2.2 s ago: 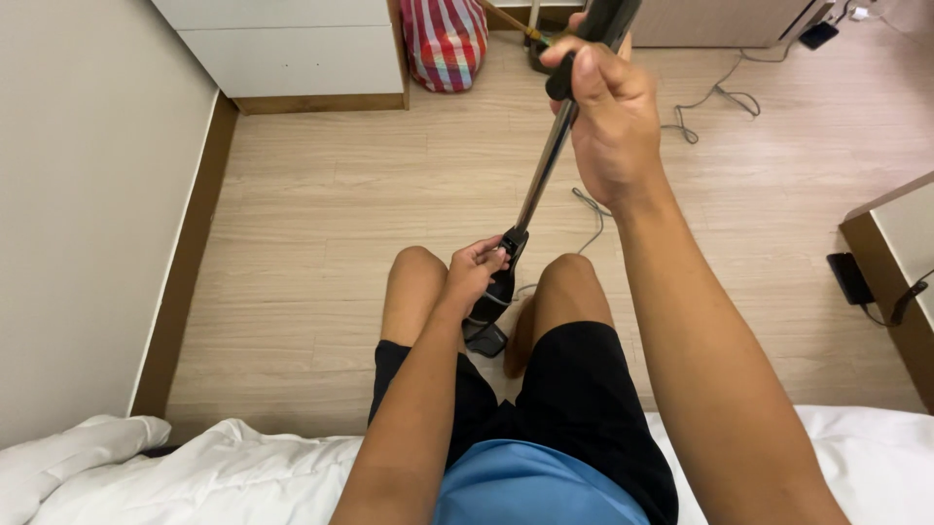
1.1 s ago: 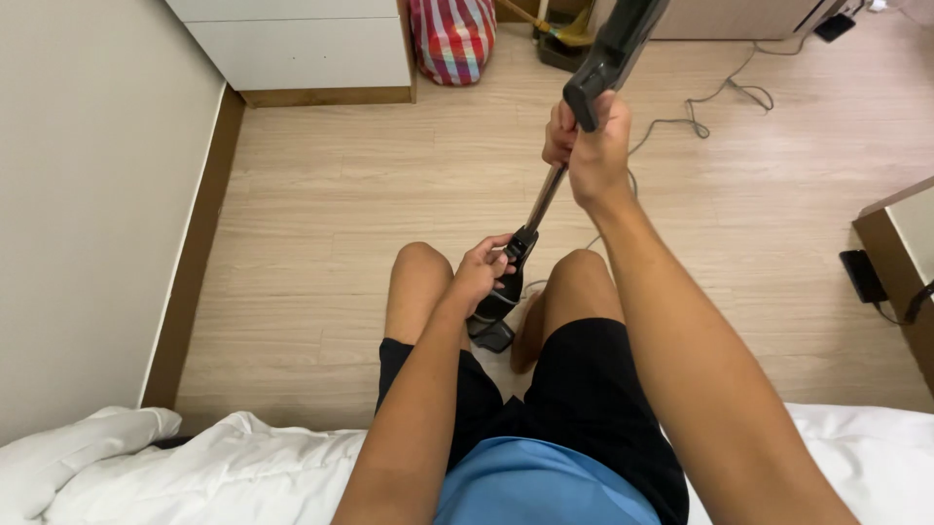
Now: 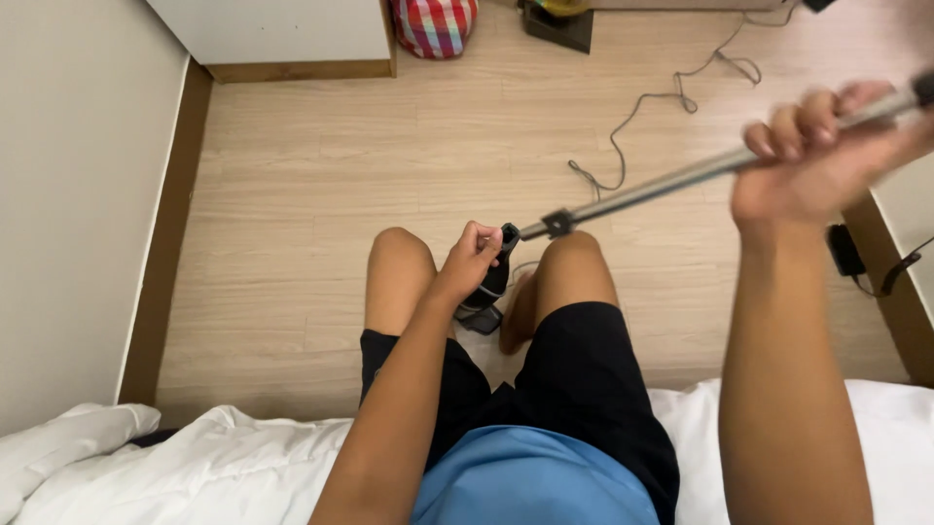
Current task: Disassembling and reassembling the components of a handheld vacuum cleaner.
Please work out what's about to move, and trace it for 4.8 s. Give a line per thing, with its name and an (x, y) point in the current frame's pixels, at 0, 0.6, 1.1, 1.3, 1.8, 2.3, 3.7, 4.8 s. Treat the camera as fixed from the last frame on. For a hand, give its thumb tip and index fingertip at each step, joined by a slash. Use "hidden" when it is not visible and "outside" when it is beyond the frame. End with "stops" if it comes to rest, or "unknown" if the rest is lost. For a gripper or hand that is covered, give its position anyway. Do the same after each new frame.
metal vacuum tube with black handle: (759, 155) (711, 254) (692, 268) (690, 272) (685, 260) (652, 246) (593, 266) (621, 269)
black vacuum cleaner body: (487, 283) (514, 265) (508, 259) (514, 272) (521, 272) hidden (536, 290) (536, 290)
left hand: (502, 234)/(495, 237) (512, 247)/(512, 217) (535, 215)/(514, 183) (533, 245)/(506, 234) (531, 271)/(507, 256) (685, 343)/(653, 220) (638, 270)/(600, 287) (683, 266)/(651, 293)
right hand: outside/(833, 143) (854, 268)/(779, 250) (772, 277)/(741, 271) (764, 270)/(740, 272) (763, 258)/(742, 257) (738, 223)/(716, 236) (625, 253)/(625, 231) (625, 228)/(624, 243)

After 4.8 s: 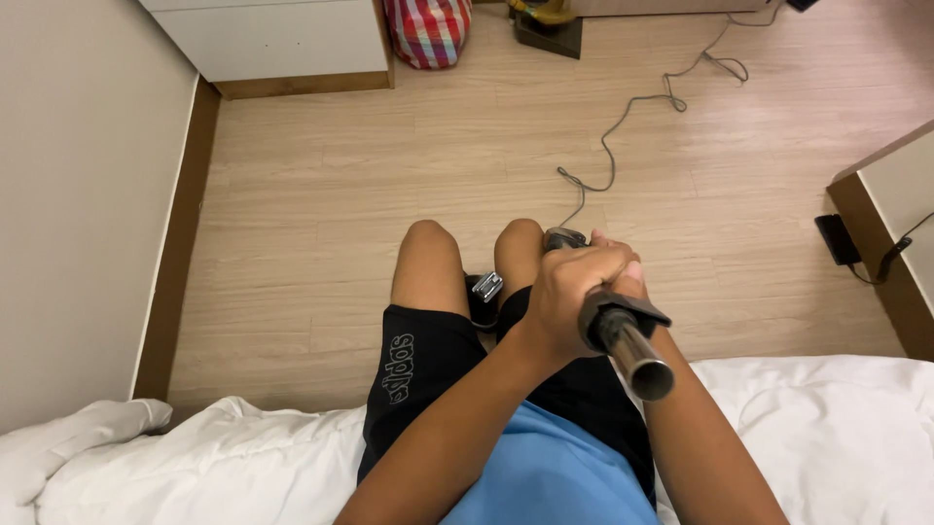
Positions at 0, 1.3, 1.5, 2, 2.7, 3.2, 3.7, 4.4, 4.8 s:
metal vacuum tube with black handle: (590, 274) (537, 262) (500, 246) (479, 249) (511, 163) (590, 153) (615, 158) (600, 131) (732, 100)
left hand: (634, 267)/(608, 294) (547, 243)/(545, 274) (425, 216)/(428, 253) (391, 218)/(392, 224) (552, 221)/(566, 207) (595, 190)/(615, 197) (606, 196)/(648, 199) (582, 177)/(642, 171) (605, 245)/(617, 220)
right hand: (598, 235)/(598, 250) (593, 241)/(585, 259) (584, 260)/(587, 247) (575, 241)/(586, 237) (640, 262)/(612, 283) (668, 284)/(638, 297) (657, 309)/(627, 308) (640, 338)/(610, 316) (646, 308)/(666, 283)

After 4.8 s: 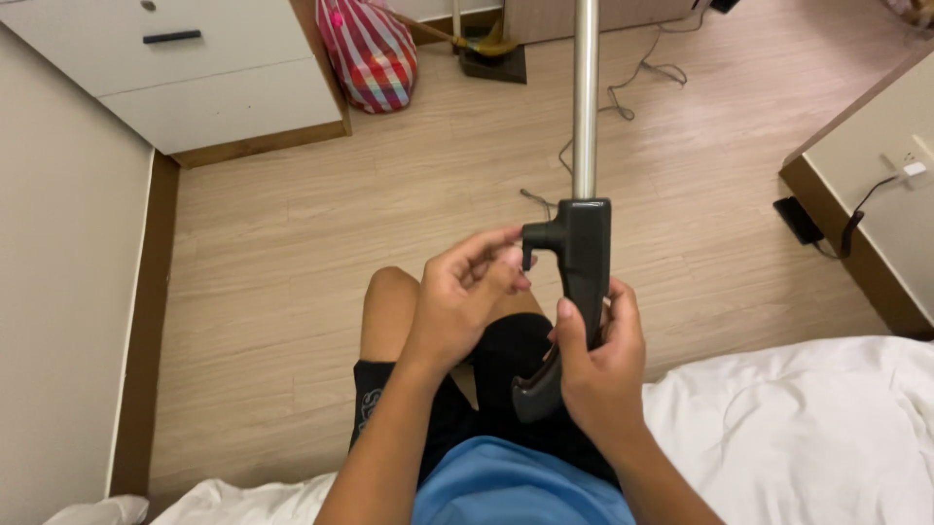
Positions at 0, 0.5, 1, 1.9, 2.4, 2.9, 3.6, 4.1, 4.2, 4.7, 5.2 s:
metal vacuum tube with black handle: (585, 124) (525, 150) (535, 156) (537, 159) (516, 205) (564, 209) (602, 170) (856, 153) outside outside (861, 196)
left hand: (510, 258)/(522, 235) (493, 235)/(534, 259) (506, 248)/(559, 257) (497, 228)/(518, 275) (503, 253)/(498, 264) (523, 260)/(530, 285) (528, 230)/(541, 262) (608, 219)/(629, 232) (650, 236)/(666, 255) (750, 243)/(783, 201) (759, 288)/(799, 252)
right hand: (563, 307)/(578, 283) (595, 290)/(533, 303) (589, 291)/(537, 342) (592, 257)/(542, 318) (563, 264)/(536, 302) (553, 315)/(550, 305) (548, 305)/(544, 293) (709, 293)/(708, 276) (752, 290)/(753, 275) (807, 293)/(801, 274) (789, 316)/(768, 306)

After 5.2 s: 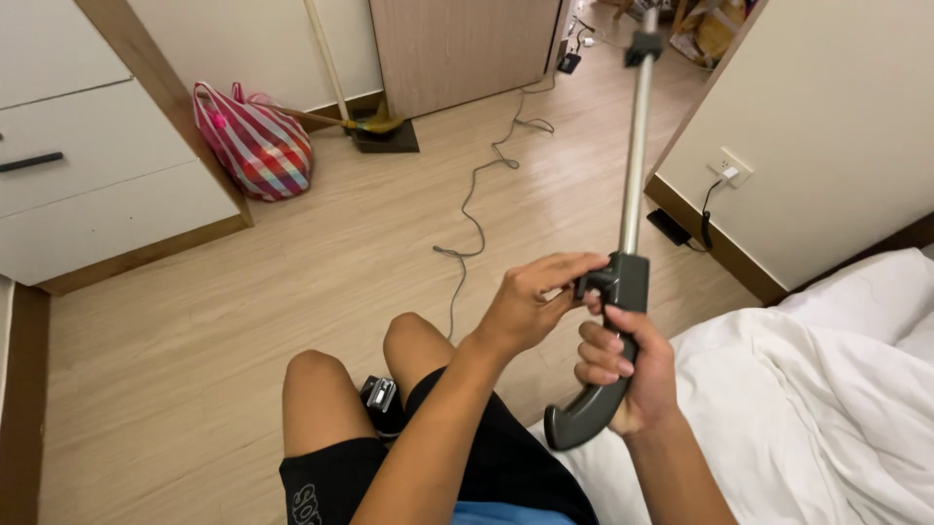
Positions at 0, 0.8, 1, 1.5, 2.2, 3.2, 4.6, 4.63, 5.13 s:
metal vacuum tube with black handle: (632, 204) (538, 211) (523, 214) (525, 193) (528, 196) (536, 194) (499, 188) (497, 188) (483, 211)
left hand: (590, 291)/(603, 257) (499, 266)/(517, 299) (501, 267)/(505, 316) (477, 299)/(499, 307) (431, 293)/(451, 340) (469, 283)/(458, 326) (453, 320)/(467, 334) (447, 317)/(466, 325) (460, 306)/(473, 290)
right hand: (618, 309)/(601, 305) (526, 331)/(523, 327) (512, 337)/(512, 329) (515, 319)/(507, 304) (510, 319)/(503, 306) (511, 326)/(505, 324) (488, 338)/(491, 341) (488, 338)/(490, 340) (479, 336)/(477, 340)

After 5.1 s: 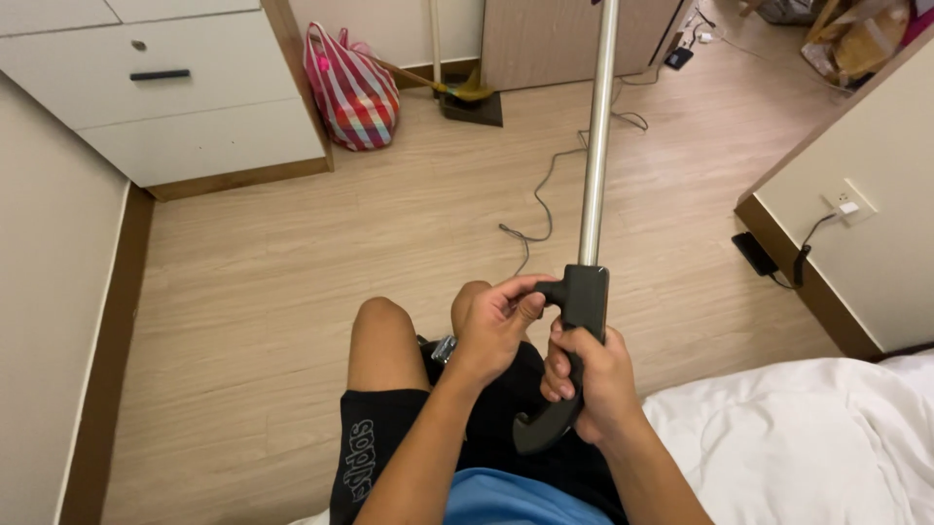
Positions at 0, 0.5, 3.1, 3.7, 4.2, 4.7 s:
metal vacuum tube with black handle: (593, 204) (538, 235) (530, 348) (521, 322) (505, 285) (488, 273)
left hand: (543, 294)/(557, 282) (461, 334)/(444, 306) (339, 315)/(412, 253) (511, 301)/(460, 249) (512, 299)/(469, 222) (480, 357)/(424, 238)
right hand: (559, 329)/(556, 332) (592, 369)/(586, 347) (560, 378)/(577, 357) (535, 340)/(549, 320) (517, 300)/(538, 265) (502, 262)/(528, 219)

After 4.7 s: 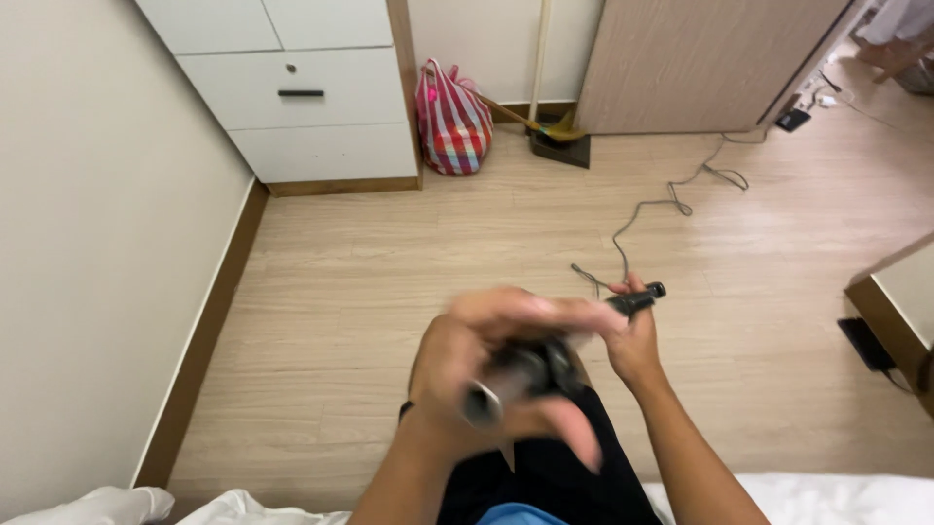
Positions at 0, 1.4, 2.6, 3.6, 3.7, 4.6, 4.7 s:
metal vacuum tube with black handle: (584, 332) (528, 326) (498, 328) (606, 379) (605, 375) (596, 198) (583, 191)
left hand: (578, 460)/(542, 311) (339, 257)/(376, 277) (285, 208)/(326, 234) (473, 319)/(439, 280) (472, 328)/(446, 275) (555, 302)/(547, 309) (552, 304)/(545, 309)
right hand: (594, 314)/(631, 274) (617, 344)/(626, 336) (600, 370)/(591, 344) (682, 450)/(677, 383) (685, 445)/(675, 383) (707, 238)/(696, 185) (720, 207)/(700, 158)

